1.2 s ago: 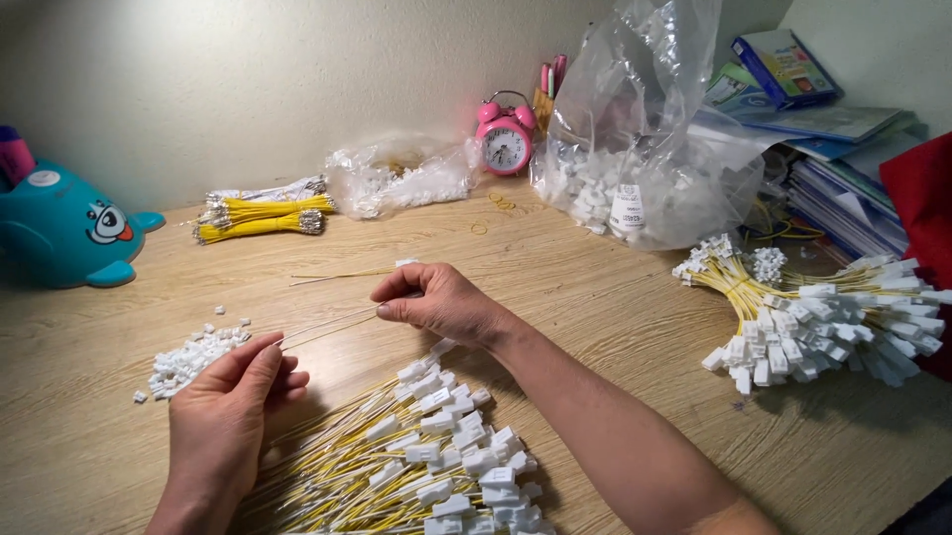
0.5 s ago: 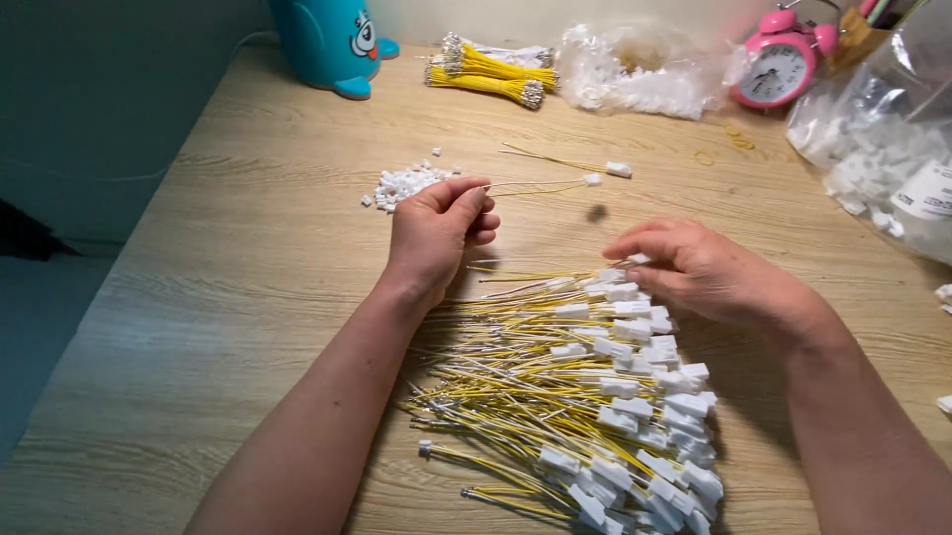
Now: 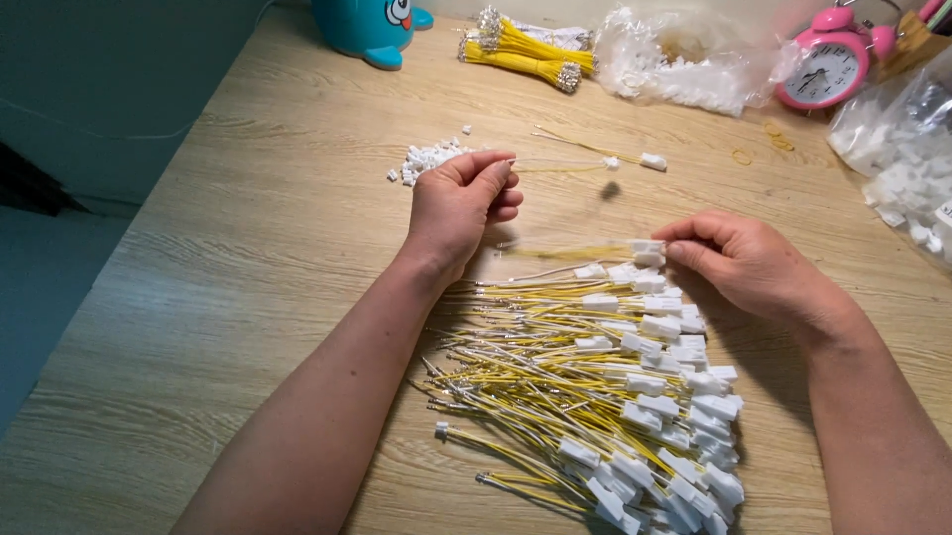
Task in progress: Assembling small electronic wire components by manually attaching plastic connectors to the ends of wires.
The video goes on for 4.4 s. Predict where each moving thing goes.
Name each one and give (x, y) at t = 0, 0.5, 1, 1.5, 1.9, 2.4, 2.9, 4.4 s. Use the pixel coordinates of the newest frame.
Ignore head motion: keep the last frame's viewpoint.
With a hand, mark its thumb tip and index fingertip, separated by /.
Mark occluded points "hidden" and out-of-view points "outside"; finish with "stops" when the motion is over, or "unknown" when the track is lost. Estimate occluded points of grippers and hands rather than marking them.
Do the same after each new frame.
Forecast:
yellow and white wire pair with white connector: (562, 165) (568, 160) (610, 210) (607, 210) (593, 252) (615, 266) (607, 247) (607, 247)
yellow and white wire pair with white connector: (583, 251) (604, 250) stops
yellow wire with white connectors on both ends: (513, 455) (513, 455) (513, 455) (487, 443) (637, 352) (835, 114) (706, 121) (621, 142)
left hand: (509, 166)/(517, 159) (509, 157)/(519, 151) (562, 191)/(575, 186) (557, 192)/(568, 189) (562, 211)/(573, 212) (585, 278)/(584, 289) (635, 157)/(629, 139) (573, 119)/(572, 120)
right hand: (667, 251)/(651, 249) (690, 219)/(683, 203) (587, 248)/(583, 220) (496, 448)/(534, 444) (642, 335)/(641, 332) (872, 73)/(873, 72) (714, 82)/(719, 80) (690, 139)/(682, 165)

